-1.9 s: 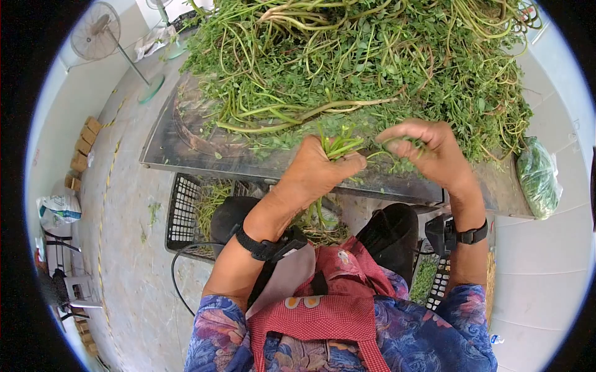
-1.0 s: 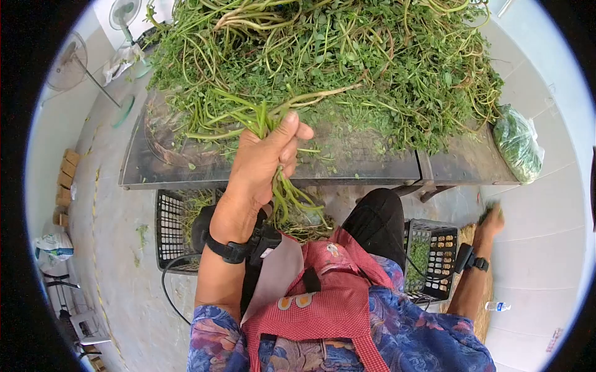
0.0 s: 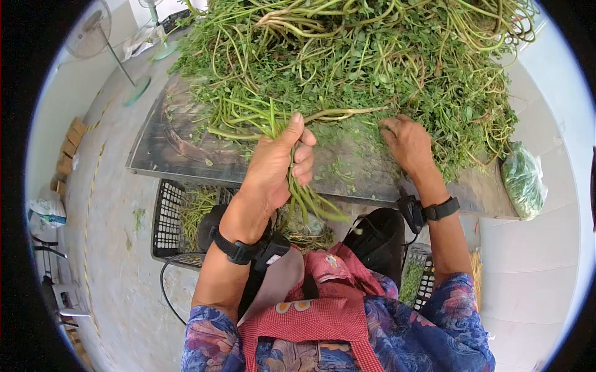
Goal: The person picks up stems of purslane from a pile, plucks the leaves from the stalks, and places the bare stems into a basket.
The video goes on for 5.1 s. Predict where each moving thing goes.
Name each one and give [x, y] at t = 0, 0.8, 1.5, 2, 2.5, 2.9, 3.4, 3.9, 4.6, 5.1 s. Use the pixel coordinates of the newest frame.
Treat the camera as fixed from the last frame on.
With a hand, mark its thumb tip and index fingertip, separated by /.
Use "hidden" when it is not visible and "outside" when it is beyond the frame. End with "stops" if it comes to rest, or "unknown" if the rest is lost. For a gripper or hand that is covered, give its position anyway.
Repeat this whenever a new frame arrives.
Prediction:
bunch of stripped green purslane stems: [289, 163] [287, 155] [290, 144] [297, 143] [293, 152] [302, 164] [311, 170] [298, 173] [299, 162] [310, 159]
thin leafy purslane sprig: hidden hidden [343, 89] [333, 94] [334, 108] [338, 133] [344, 145] [320, 152] hidden hidden
left hand: [297, 115]/[309, 141] [320, 132]/[316, 139] [324, 125]/[322, 132] [336, 128]/[331, 130] [326, 131]/[328, 140] [338, 139]/[339, 150] [347, 140]/[351, 145] [332, 141]/[332, 147] [332, 134]/[332, 144] [345, 135]/[337, 145]
right hand: [388, 131]/[386, 126] [340, 132]/[333, 115] [373, 88]/[361, 103] [338, 113]/[335, 119] [388, 106]/[374, 100] [349, 116]/[345, 124] [357, 129]/[350, 124] [350, 147]/[346, 143] [385, 114]/[378, 107] [387, 127]/[374, 125]

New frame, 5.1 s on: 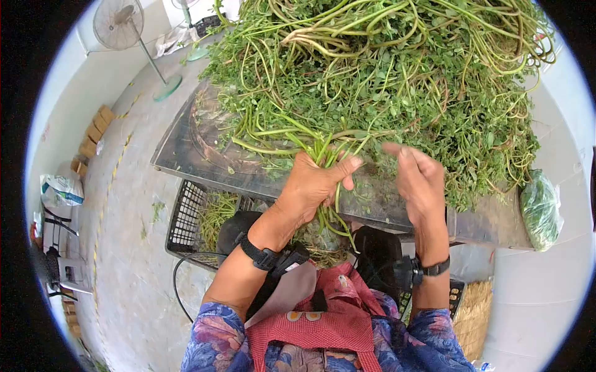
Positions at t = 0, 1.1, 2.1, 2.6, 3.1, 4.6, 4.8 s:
bunch of stripped green purslane stems: [326, 179] [332, 181] [334, 185] [328, 180] [334, 183] stops
left hand: [361, 158]/[353, 166] [366, 163]/[358, 171] [367, 167]/[369, 177] [362, 162]/[363, 169] [370, 168]/[369, 176] stops
right hand: [403, 152]/[391, 150] [370, 155]/[367, 147] [371, 163]/[362, 156] [425, 144]/[421, 148] [387, 161]/[385, 152] [377, 165]/[371, 167] [386, 153]/[386, 156]

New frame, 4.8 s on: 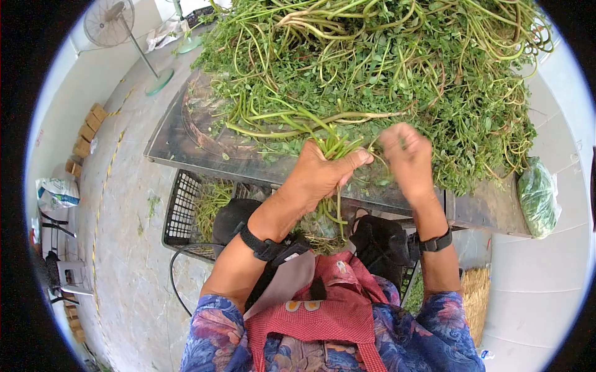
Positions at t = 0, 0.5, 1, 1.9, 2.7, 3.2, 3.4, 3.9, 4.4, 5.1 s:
bunch of stripped green purslane stems: [332, 167] [325, 165] [318, 166] [152, 207] hidden hidden hidden hidden hidden hidden
thick branched purslane stalk with pale root: [339, 116] [339, 116] [339, 116] [339, 116] [374, 66] [391, 70] [389, 74] [394, 68] [375, 68] [357, 108]
small tuft of purslane leaves: [384, 167] [379, 175] [426, 161] hidden hidden hidden hidden hidden hidden hidden
left hand: [369, 152]/[368, 158] [364, 145]/[361, 151] [343, 136]/[351, 148] [122, 174]/[126, 175] [170, 156]/[167, 150] [366, 124]/[368, 113] [381, 110]/[390, 92] [364, 122]/[364, 115] [356, 135]/[355, 139] [360, 141]/[363, 153]
right hand: [385, 134]/[385, 137] [384, 167]/[374, 174] [431, 140]/[424, 148] [359, 117]/[362, 109] [423, 99]/[423, 100] [430, 111]/[425, 122] [426, 112]/[420, 123] [419, 97]/[418, 108] [392, 92]/[400, 99] [393, 145]/[383, 150]

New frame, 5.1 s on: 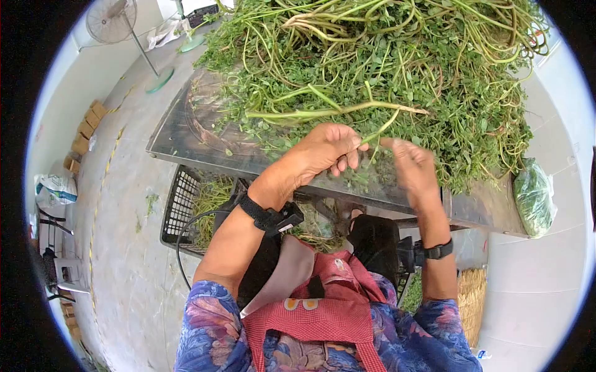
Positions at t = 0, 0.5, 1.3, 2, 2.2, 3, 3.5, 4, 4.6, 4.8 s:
thick branched purslane stalk with pale root: [359, 107] [346, 132] [342, 131] [344, 141] [344, 141] [318, 143] [359, 107] [415, 96] [405, 96] [406, 93]
small purslane shoot: [375, 152] [360, 193] [381, 207] [383, 203] [376, 216] hidden hidden hidden hidden hidden
left hand: [361, 138]/[363, 150] [382, 149]/[380, 162] [371, 164]/[364, 159] [385, 176]/[382, 183] [388, 184]/[389, 187] [234, 115]/[238, 111] [301, 117]/[310, 108] [282, 94]/[283, 75] [354, 88]/[355, 74] [351, 89]/[355, 75]
right hand: [392, 143]/[382, 148] [362, 172]/[356, 182] [386, 194]/[373, 202] [387, 190]/[375, 203] [375, 204]/[368, 215] [333, 143]/[335, 131] [374, 110]/[381, 102] [416, 100]/[428, 106] [406, 106]/[417, 107] [406, 102]/[417, 105]

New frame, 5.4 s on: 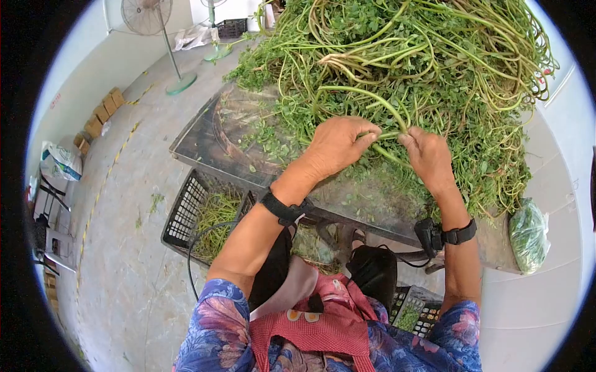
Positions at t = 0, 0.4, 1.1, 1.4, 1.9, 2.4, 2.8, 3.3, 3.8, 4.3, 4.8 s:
thick branched purslane stalk with pale root: [404, 130] [401, 129] [414, 123] [419, 132] [446, 121] [415, 155] [365, 168] [350, 167] [364, 157] [377, 138] [347, 163]
left hand: [373, 136]/[375, 130] [370, 140]/[370, 136] [367, 182]/[352, 164] [375, 143]/[372, 133] [382, 177]/[377, 178] [334, 112]/[351, 116] [347, 118]/[359, 121] [334, 117]/[341, 117] [349, 130]/[356, 121] [329, 147]/[324, 137] [351, 129]/[358, 134]
right hand: [404, 136]/[411, 142] [398, 137]/[409, 143] [413, 130]/[417, 137] [418, 140]/[423, 146] [439, 129]/[444, 132] [424, 165]/[428, 157] [422, 172]/[423, 160] [411, 171]/[407, 159] [352, 164]/[362, 164] [371, 140]/[375, 148] [343, 174]/[357, 176]

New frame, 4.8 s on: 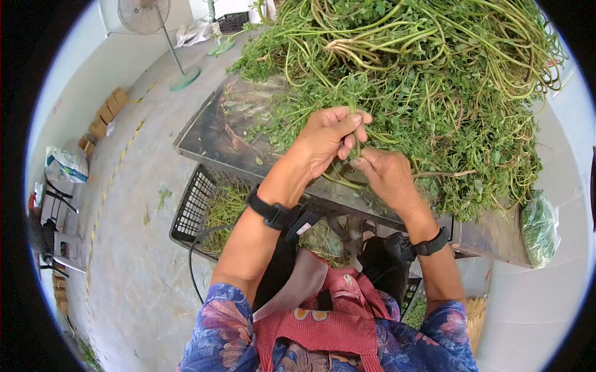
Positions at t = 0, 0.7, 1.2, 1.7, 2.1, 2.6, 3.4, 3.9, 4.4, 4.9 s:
thick branched purslane stalk with pale root: [359, 153] [504, 89] [552, 109] [457, 268] hidden hidden hidden hidden hidden hidden
curved green purslane branch: hidden hidden hidden hidden [371, 133] [401, 145] [416, 153] [416, 153] hidden hidden
long leafy purslane stem: hidden hidden hidden hidden hidden hidden [305, 154] [299, 152] [322, 110] [351, 49]
left hand: [362, 117]/[369, 122] [330, 116]/[313, 91] [405, 150]/[405, 120] [371, 148]/[370, 138] [356, 136]/[356, 134] [380, 153]/[384, 150] [313, 112]/[311, 107] [299, 163]/[281, 161] [307, 130]/[299, 131] [258, 59]/[251, 63]
right hand: [354, 164]/[369, 167] [546, 60]/[529, 57] unknown

